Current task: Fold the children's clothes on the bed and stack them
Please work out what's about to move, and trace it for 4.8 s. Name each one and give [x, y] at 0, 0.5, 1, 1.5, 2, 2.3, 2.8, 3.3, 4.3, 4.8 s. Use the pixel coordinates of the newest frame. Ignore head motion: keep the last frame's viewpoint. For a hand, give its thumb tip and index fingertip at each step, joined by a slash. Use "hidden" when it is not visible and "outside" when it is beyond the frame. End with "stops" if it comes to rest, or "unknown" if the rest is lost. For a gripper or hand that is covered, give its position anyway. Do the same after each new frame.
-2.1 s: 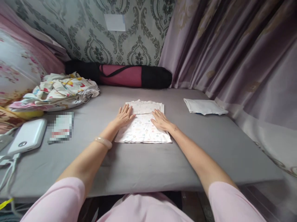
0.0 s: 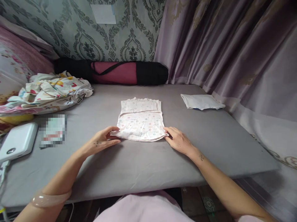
pale pink patterned child's shirt: [141, 120] [142, 120] [143, 133] [142, 121] [143, 116] stops
left hand: [119, 139]/[120, 131] [115, 138]/[121, 136] [110, 157]/[118, 154] [119, 116]/[121, 117] [122, 109]/[123, 109] [122, 108]/[122, 111] [122, 109]/[119, 110] [137, 117]/[137, 110] [133, 116]/[126, 110] [123, 120]/[123, 114]
right hand: [167, 135]/[162, 132] [172, 134]/[164, 132] [179, 151]/[169, 151] [169, 116]/[166, 115] [163, 108]/[163, 108] [163, 108]/[164, 111] [163, 109]/[163, 111] [141, 116]/[139, 110] [153, 114]/[155, 109] [164, 115]/[165, 111]

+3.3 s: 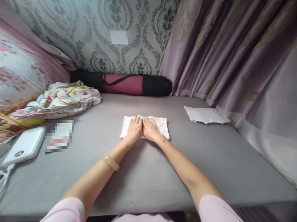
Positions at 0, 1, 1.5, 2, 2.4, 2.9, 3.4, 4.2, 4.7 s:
left hand: [140, 127]/[141, 120] [137, 126]/[130, 119] [127, 129]/[127, 123] [128, 131]/[128, 125] [128, 131]/[128, 125] [128, 131]/[129, 125] [128, 131]/[129, 125] [123, 129]/[128, 125] [116, 127]/[119, 124]
right hand: [144, 126]/[143, 120] [156, 125]/[158, 119] [167, 127]/[168, 122] [156, 125]/[159, 119] [155, 126]/[158, 120] [147, 126]/[149, 119] [138, 125]/[139, 119] [129, 125]/[132, 118] [122, 125]/[126, 117]

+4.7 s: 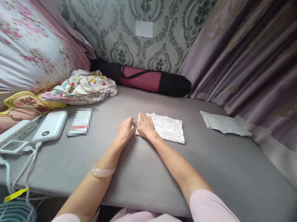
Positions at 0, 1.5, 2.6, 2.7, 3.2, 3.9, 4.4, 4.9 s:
pale pink patterned child's shirt: [161, 128] [161, 128] [161, 128] [161, 128] [159, 128] [163, 126] [170, 119] [170, 109]
left hand: [131, 122]/[134, 119] [141, 126]/[144, 123] [150, 118]/[150, 117] [146, 116]/[146, 114] [143, 117]/[140, 114] [149, 117]/[147, 116] [146, 112]/[143, 111] [148, 106]/[146, 103]
right hand: [137, 121]/[140, 114] [159, 124]/[164, 118] [176, 122]/[174, 119] [180, 121]/[177, 119] [178, 122]/[178, 122] [182, 119]/[180, 118] [198, 119]/[194, 117] [194, 117]/[192, 115]

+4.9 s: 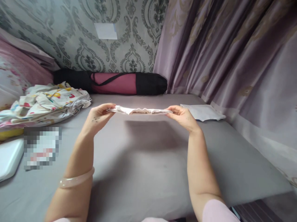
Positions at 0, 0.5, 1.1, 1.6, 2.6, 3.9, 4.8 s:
pale pink patterned child's shirt: [140, 112] [141, 129] [140, 133] stops
left hand: [118, 113]/[117, 110] [119, 134]/[119, 134] [135, 128]/[137, 124] [137, 130]/[132, 123] [125, 131]/[123, 124] [112, 131]/[116, 126] [113, 131]/[116, 125]
right hand: [166, 114]/[166, 112] [164, 133]/[163, 131] [143, 127]/[141, 121] [141, 130]/[143, 122] [152, 126]/[154, 119] [131, 131]/[133, 124] [116, 134]/[118, 125]

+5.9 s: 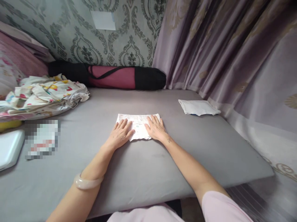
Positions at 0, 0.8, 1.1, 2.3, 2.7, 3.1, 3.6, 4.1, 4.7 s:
pale pink patterned child's shirt: [139, 126] [139, 126] [139, 126] [141, 126] [139, 127] [148, 120] [178, 104] [199, 101] [201, 105]
left hand: [133, 131]/[131, 122] [139, 124]/[136, 117] [136, 122]/[133, 116] [119, 123]/[118, 127] [123, 120]/[120, 122] unknown
right hand: [145, 124]/[148, 117] [157, 121]/[158, 116] [158, 121]/[159, 117] [156, 122]/[158, 124] [159, 126]/[158, 124] [167, 120]/[167, 118] [195, 104]/[196, 101] [216, 103]/[219, 98] [220, 107]/[220, 100]

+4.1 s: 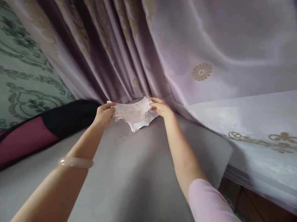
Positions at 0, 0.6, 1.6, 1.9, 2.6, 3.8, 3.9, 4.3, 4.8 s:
pale pink patterned child's shirt: [134, 113] [144, 112] stops
left hand: [116, 109]/[117, 104] [130, 114]/[130, 107] [132, 125]/[134, 122] [114, 144]/[115, 137] [42, 207]/[47, 191] [33, 206]/[39, 192] [25, 210]/[32, 199] [28, 208]/[33, 202] outside
right hand: [150, 105]/[149, 100] [159, 105]/[157, 98] [141, 113]/[139, 109] [138, 119]/[138, 113] [140, 116]/[139, 113] [66, 179]/[68, 172] [57, 188]/[59, 180] [54, 192]/[57, 183] [54, 193]/[57, 183]

